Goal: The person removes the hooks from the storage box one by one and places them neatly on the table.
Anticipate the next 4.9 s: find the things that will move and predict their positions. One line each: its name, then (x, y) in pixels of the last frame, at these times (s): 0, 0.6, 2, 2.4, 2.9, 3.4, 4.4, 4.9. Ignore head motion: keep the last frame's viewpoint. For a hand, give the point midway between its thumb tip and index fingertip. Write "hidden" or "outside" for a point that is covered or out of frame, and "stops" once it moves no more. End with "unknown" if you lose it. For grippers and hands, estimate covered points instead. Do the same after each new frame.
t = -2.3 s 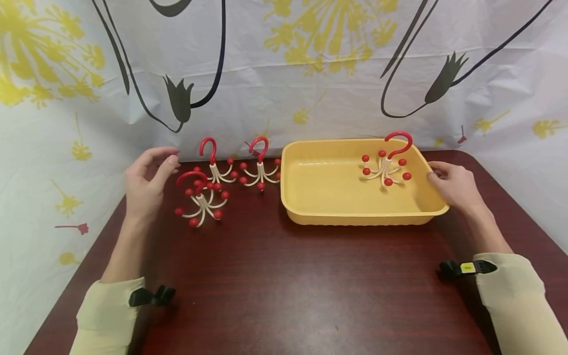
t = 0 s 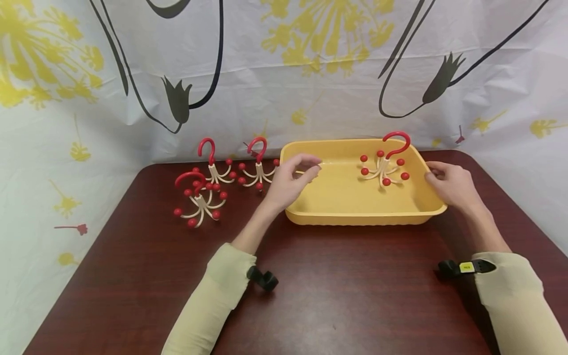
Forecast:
red and cream multi-prong hook: (384, 165) (384, 165) (384, 165) (383, 165) (383, 175) (386, 171) (345, 167) (313, 168)
left hand: (325, 165) (349, 158) (389, 142) (392, 141) (402, 152) (405, 149) (354, 141) (319, 145)

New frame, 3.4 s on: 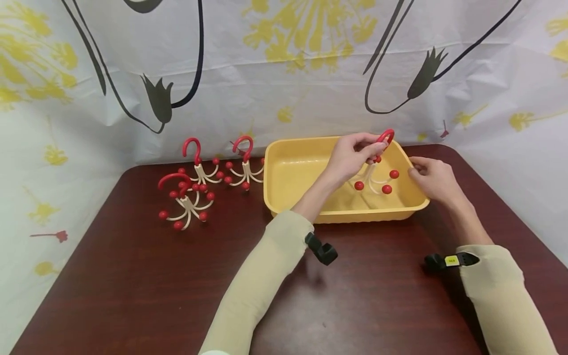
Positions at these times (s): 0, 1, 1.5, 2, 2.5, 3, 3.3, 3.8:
red and cream multi-prong hook: (372, 168) (331, 164) (299, 166) (273, 172) (251, 178) (238, 184) (234, 188) (238, 194)
left hand: (390, 145) (339, 139) (304, 142) (274, 149) (248, 156) (234, 165) (231, 167) (235, 175)

